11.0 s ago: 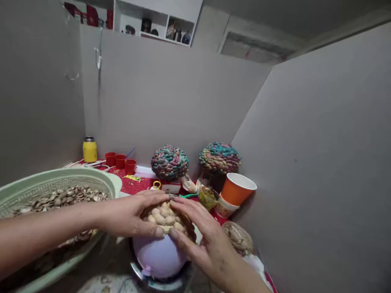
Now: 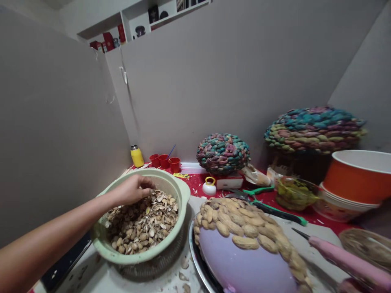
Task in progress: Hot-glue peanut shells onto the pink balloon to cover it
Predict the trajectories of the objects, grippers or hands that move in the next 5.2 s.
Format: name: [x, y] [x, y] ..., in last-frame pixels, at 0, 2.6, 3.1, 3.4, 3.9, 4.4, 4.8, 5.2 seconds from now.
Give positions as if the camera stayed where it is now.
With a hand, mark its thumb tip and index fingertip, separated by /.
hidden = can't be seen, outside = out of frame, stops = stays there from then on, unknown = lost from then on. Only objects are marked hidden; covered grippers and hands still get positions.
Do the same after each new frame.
peanut shell half: hidden [236, 291] outside hidden hidden hidden outside hidden
left hand: [154, 194]/[157, 194] outside/[233, 277] unknown

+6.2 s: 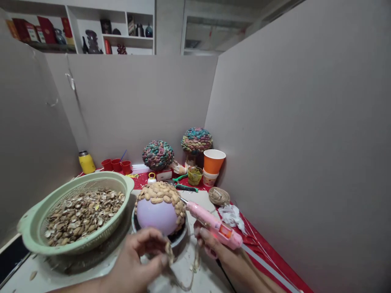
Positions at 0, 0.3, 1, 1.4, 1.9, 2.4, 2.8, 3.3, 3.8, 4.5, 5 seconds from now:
pink hot glue gun: [214, 225] [219, 200] [209, 226] [201, 246] [197, 252] [197, 252] [197, 252] [196, 251] stops
peanut shell half: [169, 251] [174, 255] [154, 220] [154, 221] [156, 226] [157, 226] [158, 228] [157, 228] [158, 227] [156, 224] [155, 221]
left hand: [168, 256]/[166, 247] [171, 265]/[176, 259] [153, 221]/[150, 213] [154, 219]/[151, 213] [155, 222]/[152, 213] [156, 224]/[150, 217] [156, 225]/[150, 218] [157, 226]/[151, 218] [155, 226]/[149, 218] [154, 223]/[147, 214] [152, 221]/[145, 211]
right hand: [201, 227]/[199, 235] [204, 200]/[200, 207] unknown

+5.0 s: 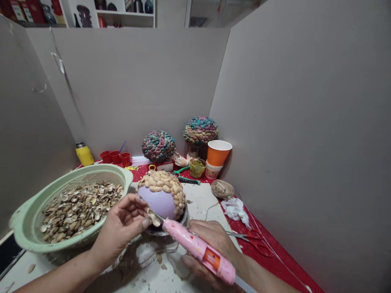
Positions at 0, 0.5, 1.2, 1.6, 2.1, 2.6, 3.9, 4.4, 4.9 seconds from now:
peanut shell half: [154, 218] [152, 216] [149, 213] [148, 211] [147, 209] [147, 208] [155, 219] stops
left hand: [150, 218]/[143, 207] [149, 216]/[142, 204] [146, 215]/[138, 202] [144, 213]/[137, 201] [143, 210]/[136, 200] [143, 210]/[136, 200] [154, 222]/[148, 209] [154, 220]/[146, 208] [153, 218]/[145, 205]
right hand: [182, 255]/[197, 256] [181, 254]/[196, 256] [181, 255]/[197, 257] [181, 254]/[197, 255] [180, 251]/[196, 253] [181, 256]/[193, 255] [178, 262]/[191, 257] [178, 259]/[190, 257] [177, 261]/[187, 255]

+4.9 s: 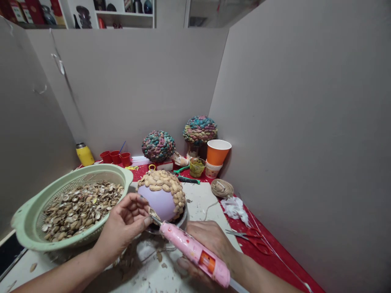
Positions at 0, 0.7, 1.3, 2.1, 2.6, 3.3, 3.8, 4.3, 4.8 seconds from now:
pink hot glue gun: [194, 252] [194, 253] [193, 254] [193, 253] [193, 253] [192, 251] [192, 248] [210, 194] [201, 195]
peanut shell half: [154, 216] [153, 214] [151, 212] [149, 210] [149, 209] [147, 209] [147, 210] stops
left hand: [153, 217]/[145, 205] [150, 215]/[142, 204] [147, 212]/[140, 202] [146, 210]/[140, 201] [146, 209]/[139, 200] [144, 208]/[137, 199] [143, 209]/[136, 200] [141, 209]/[135, 200] [140, 208]/[133, 199]
right hand: [177, 259]/[187, 253] [179, 261]/[188, 253] [177, 260]/[187, 252] [176, 258]/[189, 252] [177, 258]/[189, 253] [178, 251]/[189, 252] [178, 245]/[190, 249] [199, 196]/[207, 201] [203, 201]/[207, 197]

